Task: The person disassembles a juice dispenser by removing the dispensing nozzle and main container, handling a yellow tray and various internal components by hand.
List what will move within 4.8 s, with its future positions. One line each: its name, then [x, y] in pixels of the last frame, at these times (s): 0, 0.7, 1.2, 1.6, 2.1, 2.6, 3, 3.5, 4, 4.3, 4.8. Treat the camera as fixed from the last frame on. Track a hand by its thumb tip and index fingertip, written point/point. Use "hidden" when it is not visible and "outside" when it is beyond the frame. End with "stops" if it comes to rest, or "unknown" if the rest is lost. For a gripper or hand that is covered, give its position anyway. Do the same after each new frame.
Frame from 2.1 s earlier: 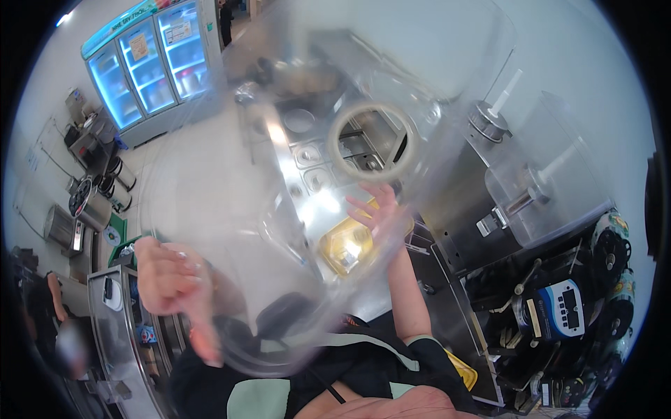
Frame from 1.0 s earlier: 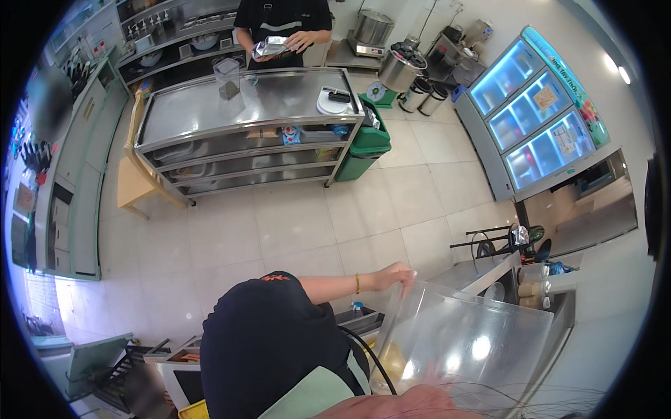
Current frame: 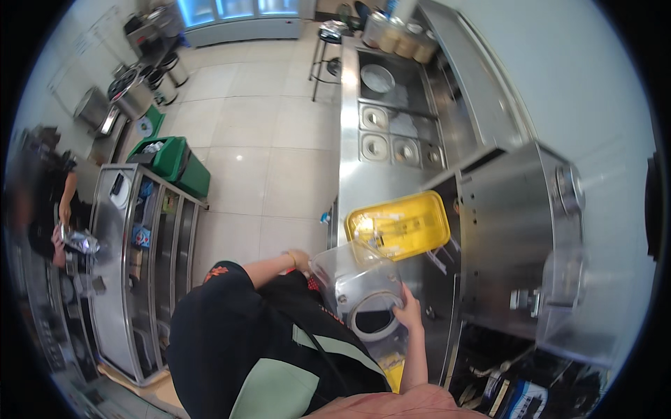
clear plastic dispenser container: [362, 295] [366, 314] stops
left hand: [321, 275]/[318, 267] [370, 281]/[366, 267] stops
right hand: [398, 308]/[403, 285] [377, 307]/[386, 306] [376, 286]/[367, 288] [368, 284]/[362, 289] [380, 294]/[374, 293] [336, 293]/[336, 299] [334, 322]/[338, 318] [348, 339]/[348, 329] [386, 309]/[372, 303] [386, 319]/[373, 306] [356, 325]/[361, 323]

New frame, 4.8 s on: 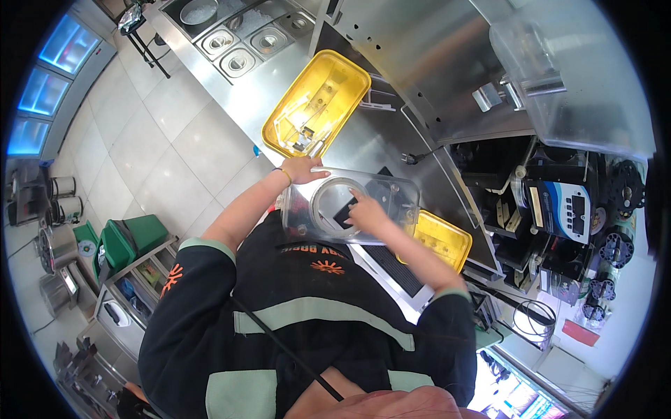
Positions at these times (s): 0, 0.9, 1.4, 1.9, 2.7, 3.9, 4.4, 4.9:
clear plastic dispenser container: [351, 206] [317, 168] [289, 159] [290, 135] [151, 246] [189, 231] [204, 240] [203, 223]
left hand: [328, 175]/[318, 166] [252, 168]/[269, 177] [237, 178]/[204, 172] [326, 318]/[295, 326] [72, 183]/[71, 235] [178, 271]/[178, 269] [91, 213]/[121, 235] [162, 225]/[156, 209]
right hand: [352, 222]/[354, 216] [371, 169]/[362, 196] [357, 202]/[331, 190] [365, 183]/[304, 180] [266, 96]/[253, 65] [196, 269]/[223, 265] [168, 155]/[195, 130] [213, 176]/[278, 165]

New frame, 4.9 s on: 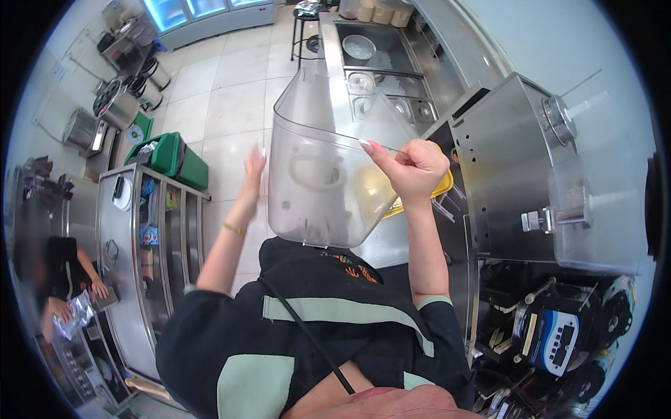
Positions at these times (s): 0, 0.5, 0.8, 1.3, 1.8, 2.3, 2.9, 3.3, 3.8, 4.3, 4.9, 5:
clear plastic dispenser container: [330, 168] [425, 107] [525, 80] [577, 42] hidden [604, 58] [586, 81] [581, 81] [577, 81] [590, 79] [573, 84] [572, 84]
left hand: [265, 156]/[263, 146] [302, 134]/[345, 130] [367, 61]/[415, 71] [460, 3]/[493, 27] outside/[552, 17] [565, 12]/[561, 48] [561, 49]/[546, 78] [555, 50]/[538, 79] [549, 51]/[539, 79] [476, 71]/[471, 62] [560, 103]/[538, 32] [562, 104]/[541, 33]
right hand: [366, 147]/[405, 171] [426, 262]/[491, 283] [492, 297]/[504, 323] [521, 202]/[556, 236] unknown

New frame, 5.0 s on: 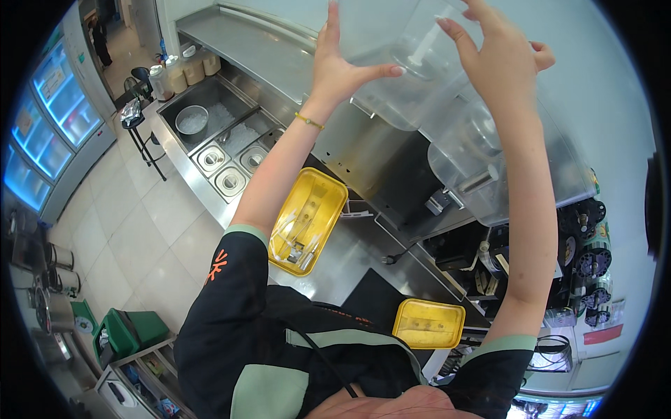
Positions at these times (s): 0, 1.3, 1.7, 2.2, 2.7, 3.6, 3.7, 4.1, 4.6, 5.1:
left hand: [402, 74]/[334, 4] [395, 64]/[326, 1] [354, 57]/[294, 12] [358, 69]/[299, 24] [369, 64]/[323, 22] [374, 66]/[329, 23] [372, 68]/[327, 24] [369, 57]/[332, 20] [371, 61]/[341, 23] [295, 247]/[289, 243]
right hand: [453, 20]/outside [450, 14]/outside [489, 19]/outside [475, 28]/[487, 11] [483, 20]/[489, 27] [490, 26]/[497, 33] [489, 28]/[496, 35] [489, 31]/[504, 43] [492, 34]/[512, 40] [354, 316]/[355, 295]

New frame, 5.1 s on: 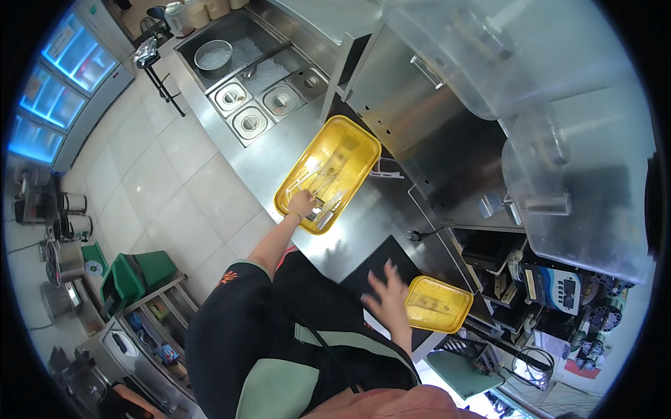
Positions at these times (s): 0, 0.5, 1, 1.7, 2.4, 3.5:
chrome dispenser tap lever: [313, 208] [317, 204] [407, 123] [422, 98] [432, 90] [435, 79]
left hand: [316, 202]/[310, 197] [313, 207]/[309, 206] [375, 103]/[376, 101] [389, 78]/[395, 72] [384, 64]/[387, 70] [422, 124]/[417, 86]
right hand: [367, 297]/[372, 275] [372, 322]/[381, 311] [355, 279]/[359, 262] [372, 204]/[372, 177] [412, 83]/[411, 78] [362, 182]/[363, 181]

